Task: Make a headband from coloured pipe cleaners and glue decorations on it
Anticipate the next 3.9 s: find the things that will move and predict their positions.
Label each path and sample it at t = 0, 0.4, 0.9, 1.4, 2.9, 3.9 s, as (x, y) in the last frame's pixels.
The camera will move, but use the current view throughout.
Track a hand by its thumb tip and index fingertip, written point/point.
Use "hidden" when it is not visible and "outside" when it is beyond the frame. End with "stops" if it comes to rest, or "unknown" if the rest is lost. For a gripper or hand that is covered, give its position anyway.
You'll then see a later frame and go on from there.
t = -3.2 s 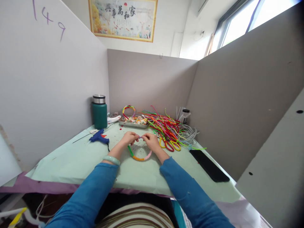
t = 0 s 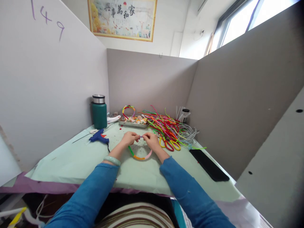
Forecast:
multicoloured pipe-cleaner headband with a green end: (145, 158) (145, 151) (151, 147) (146, 126) (148, 125) (149, 126)
left hand: (140, 136)/(139, 140) (135, 132)/(135, 135) (136, 133)/(137, 133) (132, 128)/(132, 129) (137, 131)/(136, 133) (135, 131)/(134, 132)
right hand: (144, 136)/(142, 138) (145, 134)/(145, 138) (148, 130)/(147, 133) (146, 134)/(145, 135) (147, 135)/(147, 134) (179, 134)/(178, 135)

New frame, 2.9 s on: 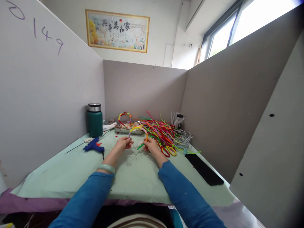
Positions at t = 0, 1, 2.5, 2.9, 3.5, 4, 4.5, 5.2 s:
multicoloured pipe-cleaner headband with a green end: (144, 131) (145, 133) (147, 144) (147, 144) (147, 143) (147, 143) (145, 144) (141, 154)
lime green pipe cleaner: hidden hidden hidden hidden hidden hidden (170, 132) (142, 127)
right hand: (143, 142)/(144, 140) (175, 139)/(174, 140) (172, 136)/(171, 138) (169, 139)/(168, 141) (172, 145)/(173, 144) (171, 142)/(171, 142) (174, 132)/(173, 134) (136, 137)/(136, 139)

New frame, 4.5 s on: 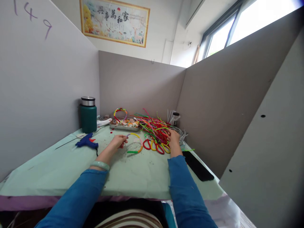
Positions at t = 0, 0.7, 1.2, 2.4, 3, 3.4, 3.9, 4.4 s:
multicoloured pipe-cleaner headband with a green end: (141, 141) (136, 150) (139, 150) (140, 148) (137, 150) stops
lime green pipe cleaner: (166, 130) (138, 124) (145, 130) (129, 139) (109, 144) (109, 139) stops
left hand: (129, 137)/(128, 139) (133, 136)/(131, 140) (134, 141)/(133, 144) (130, 139)/(133, 135) (132, 138)/(133, 139) (131, 140)/(132, 140) (133, 139)/(132, 143) (132, 139)/(132, 139)
right hand: (170, 129)/(169, 132) (131, 134)/(132, 135) (140, 132)/(138, 135) (139, 134)/(139, 133) (134, 137)/(134, 139) (134, 140)/(135, 142) (135, 137)/(134, 139) (135, 136)/(136, 140)

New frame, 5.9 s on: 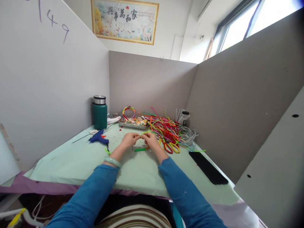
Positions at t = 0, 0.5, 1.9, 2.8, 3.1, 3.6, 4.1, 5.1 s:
lime green pipe cleaner: (142, 134) (153, 131) (151, 122) (154, 133) (155, 131) (157, 134) stops
right hand: (142, 135)/(142, 136) (151, 130)/(151, 134) (143, 134)/(144, 137) (143, 135)/(142, 135) (144, 133)/(143, 134) (144, 134)/(145, 138) stops

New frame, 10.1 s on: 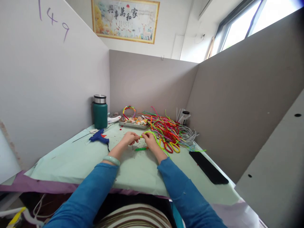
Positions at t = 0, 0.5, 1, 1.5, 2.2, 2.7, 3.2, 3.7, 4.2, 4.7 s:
right hand: (142, 135)/(142, 137) (143, 135)/(146, 138) (144, 135)/(146, 138) (144, 133)/(147, 137) (143, 134)/(145, 137) (146, 133)/(148, 137) (144, 134)/(147, 139) (145, 132)/(147, 136) stops

